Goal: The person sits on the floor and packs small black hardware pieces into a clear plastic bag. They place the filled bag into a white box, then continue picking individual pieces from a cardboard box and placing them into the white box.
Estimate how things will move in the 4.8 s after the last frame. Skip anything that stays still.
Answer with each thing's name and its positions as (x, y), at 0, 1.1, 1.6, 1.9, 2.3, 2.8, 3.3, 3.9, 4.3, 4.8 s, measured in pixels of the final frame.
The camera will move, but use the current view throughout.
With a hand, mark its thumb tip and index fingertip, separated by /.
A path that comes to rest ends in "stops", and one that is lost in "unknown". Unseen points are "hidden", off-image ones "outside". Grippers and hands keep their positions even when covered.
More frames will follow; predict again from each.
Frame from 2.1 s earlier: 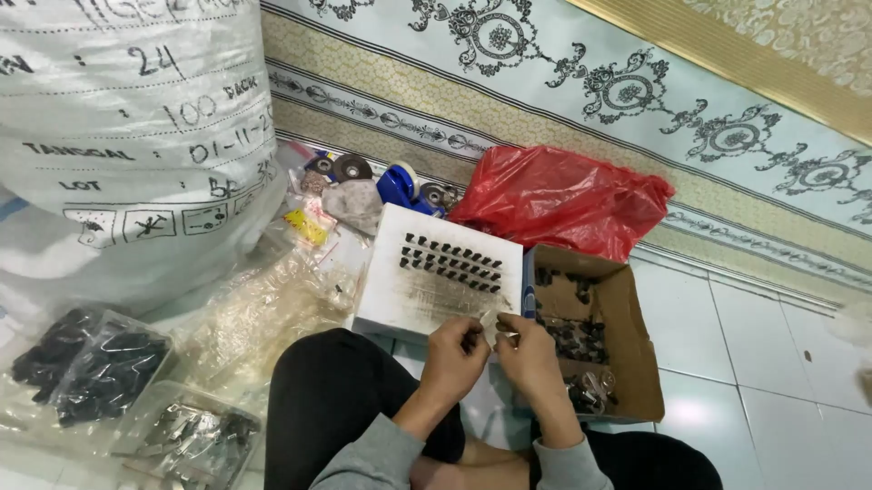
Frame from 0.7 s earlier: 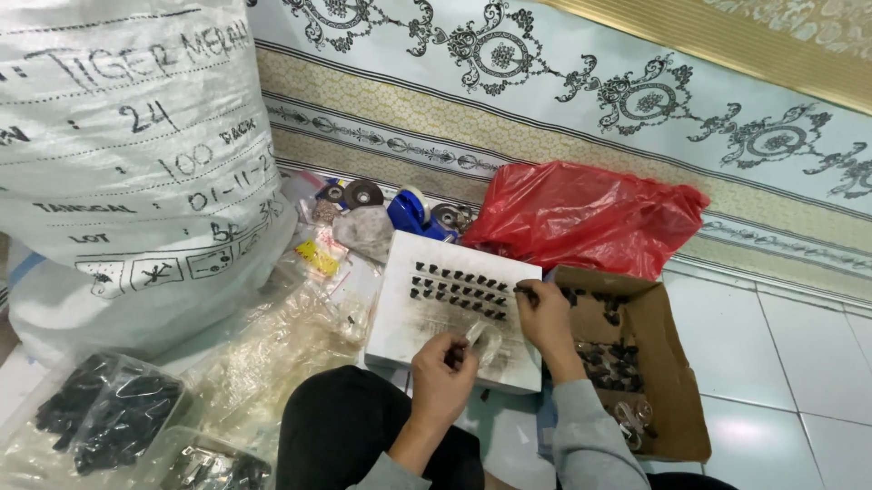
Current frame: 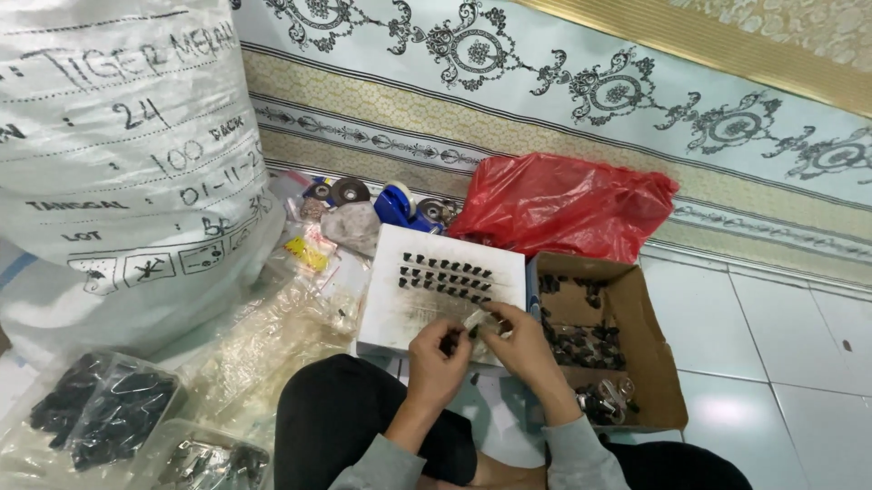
small clear plastic bag: (477, 325) (469, 335) (471, 333) (466, 334) (467, 329) (461, 328) stops
bunch of small black pieces: (486, 284) (492, 288) (494, 274) (501, 287) (480, 327) hidden hidden hidden hidden hidden
bunch of small black pieces: (476, 283) (476, 283) (476, 283) (476, 283) (476, 283) (476, 283) (481, 289) (494, 277) (464, 323) hidden
left hand: (464, 334)/(467, 338) (451, 335)/(451, 339) (453, 334)/(453, 337) (457, 329)/(455, 334) (457, 332)/(457, 330) (443, 329)/(446, 328) (440, 329)/(443, 330) (441, 326)/(444, 328) (445, 327)/(447, 324) (449, 328)/(451, 316)
right hand: (483, 330)/(481, 305) (488, 291)/(488, 282) (491, 280)/(488, 261) (495, 293)/(495, 284) (476, 333)/(481, 317) (492, 310)/(497, 300) (475, 296)/(476, 283) (487, 278)/(486, 271) (456, 329)/(452, 317) (466, 320)/(465, 300)

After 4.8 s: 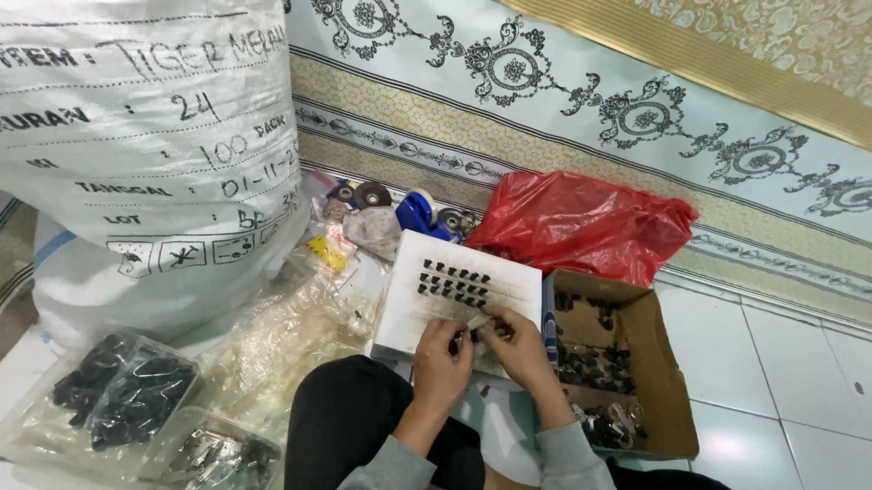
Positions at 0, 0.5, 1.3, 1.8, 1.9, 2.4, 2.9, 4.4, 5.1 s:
bunch of small black pieces: (482, 291) (482, 291) (501, 288) (500, 308) (483, 325) hidden hidden hidden hidden
bunch of small black pieces: (471, 289) (471, 289) (471, 289) (471, 289) (471, 289) (471, 289) (482, 292) (484, 322) hidden
left hand: (466, 335)/(469, 324) (451, 338)/(456, 330) (453, 337)/(457, 329) (459, 328)/(459, 324) (460, 329)/(462, 322) (457, 328)/(459, 316) (445, 332)/(447, 323) stops
right hand: (482, 329)/(482, 309) (500, 316)/(497, 300) (493, 292)/(495, 275) (492, 313)/(487, 302) (481, 331)/(476, 317) (487, 328)/(480, 318) (469, 305)/(478, 279) (479, 325)/(476, 315) (460, 292)/(461, 283)

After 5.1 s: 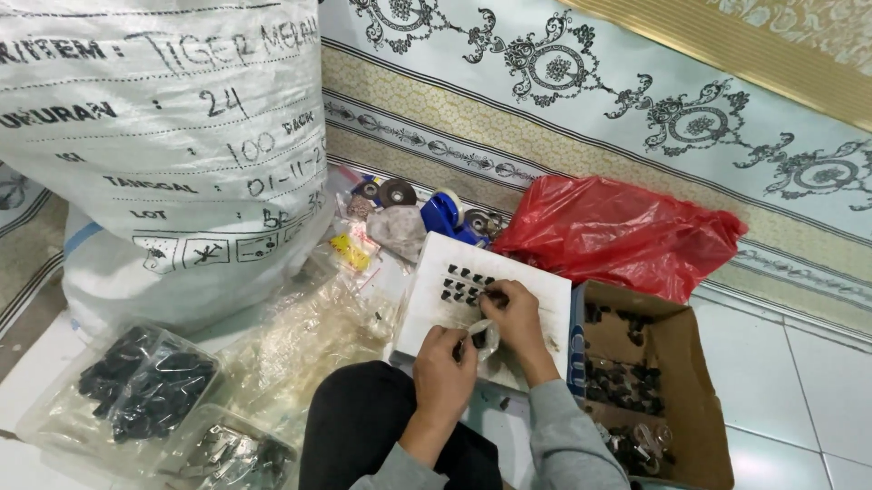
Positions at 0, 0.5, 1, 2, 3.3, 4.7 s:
bunch of small black pieces: (492, 295) (496, 283) (500, 333) hidden hidden hidden
bunch of small black pieces: (471, 290) (471, 290) (471, 290) (479, 294) (495, 330) hidden
bunch of small black pieces: (459, 287) (459, 287) (459, 287) (459, 287) (459, 287) (478, 271)
left hand: (467, 341)/(469, 334) (471, 338)/(472, 330) (468, 335)/(469, 328) (453, 342)/(455, 326) (465, 336)/(461, 319) (452, 340)/(458, 318)
right hand: (483, 299)/(484, 289) (490, 289)/(490, 275) (486, 337)/(486, 320) (468, 301)/(472, 287) (480, 332)/(483, 314) (477, 273)/(473, 262)

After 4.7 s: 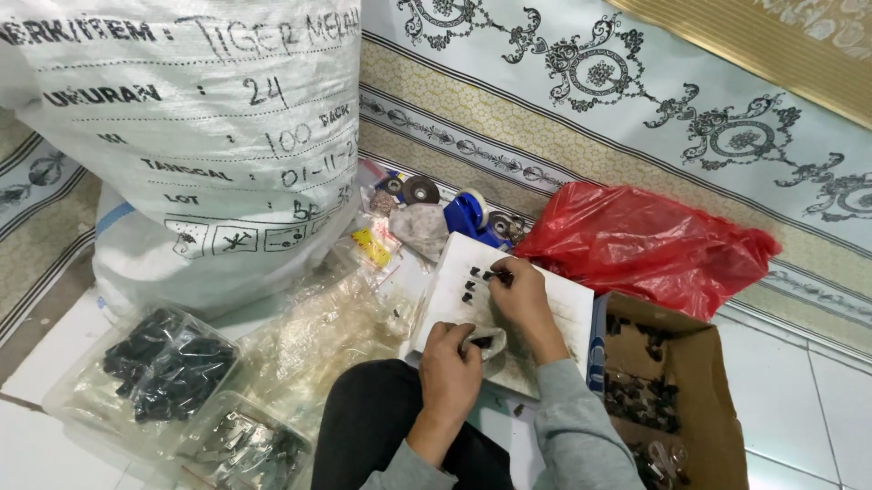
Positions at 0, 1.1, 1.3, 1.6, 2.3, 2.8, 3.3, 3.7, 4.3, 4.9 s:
small clear plastic bag: (484, 344) (487, 346) (482, 342) (456, 331) (457, 332) (462, 333) (472, 336) (476, 346) (499, 363) (522, 377)
bunch of small black pieces: (496, 276) (491, 337) hidden hidden hidden hidden hidden hidden hidden hidden
bunch of small black pieces: (470, 286) (470, 286) (470, 286) (470, 286) (478, 273) (466, 320) (477, 329) hidden hidden hidden
left hand: (466, 345)/(473, 323) (473, 331)/(473, 317) (471, 330)/(472, 314) (436, 320)/(436, 304) (441, 318)/(442, 305) (446, 315)/(451, 306) (459, 323)/(465, 313) (464, 331)/(475, 321) (481, 349)/(493, 337) (512, 365)/(520, 349)
right hand: (495, 279)/(491, 267) (484, 345)/(475, 336) (496, 336)/(487, 318) (480, 297)/(487, 281) (477, 278)/(479, 252) (465, 323)/(456, 309) (473, 333)/(468, 314) (478, 338)/(479, 328) (505, 360)/(506, 351) (526, 379)/(532, 363)

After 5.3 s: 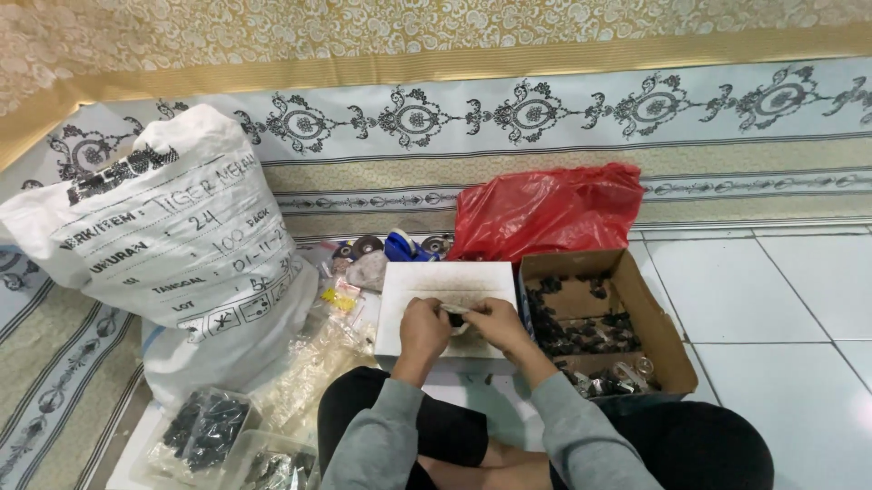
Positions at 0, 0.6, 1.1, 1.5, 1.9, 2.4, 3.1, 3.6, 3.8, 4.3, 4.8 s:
small clear plastic bag: (458, 327) (469, 327) (472, 329) (465, 297) (458, 314) (465, 310) (458, 310) (453, 311) (456, 313) (455, 321) (467, 308)
left hand: (439, 312)/(438, 306) (453, 311)/(452, 307) (455, 315)/(452, 307) (450, 279)/(449, 277) (433, 290)/(419, 282) (446, 286)/(441, 269) (460, 331)/(457, 301) (459, 352)/(463, 345) (455, 355)/(456, 348) (481, 355)/(452, 336) (465, 305)/(453, 277)
right hand: (464, 317)/(467, 313) (481, 319)/(480, 305) (485, 317)/(485, 305) (478, 277)/(466, 263) (490, 337)/(478, 324) (491, 338)/(480, 328) (496, 357)/(492, 350) (487, 354)/(480, 341) stops

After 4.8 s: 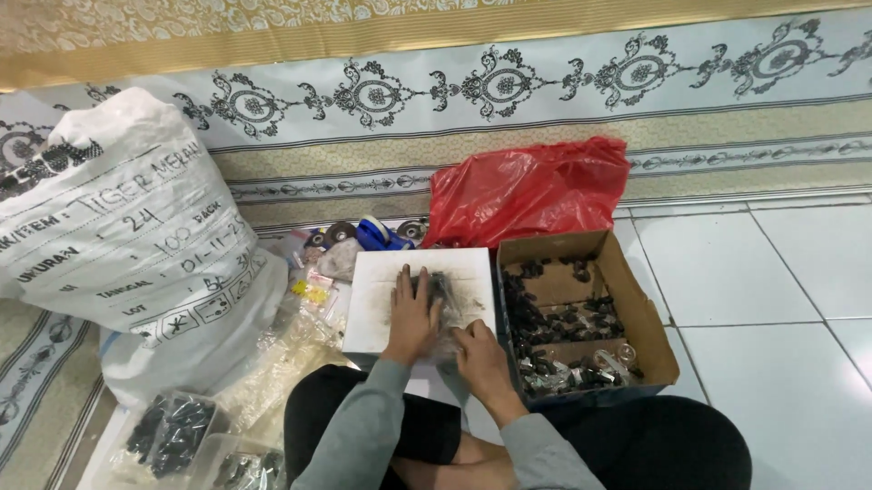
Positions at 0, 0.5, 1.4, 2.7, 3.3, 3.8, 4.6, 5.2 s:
left hand: (438, 300)/(425, 269) (429, 363)/(443, 340) (430, 366)/(434, 331) (427, 359)/(431, 356) (419, 358)/(426, 350) (423, 342)/(428, 339) (445, 354)/(440, 323) (458, 352)/(441, 322)
right hand: (463, 351)/(452, 336) (464, 353)/(445, 332) (465, 367)/(445, 341) (459, 354)/(456, 357) (449, 363)/(450, 341) (455, 329)/(452, 327) (450, 323)/(454, 323) (468, 346)/(471, 336)

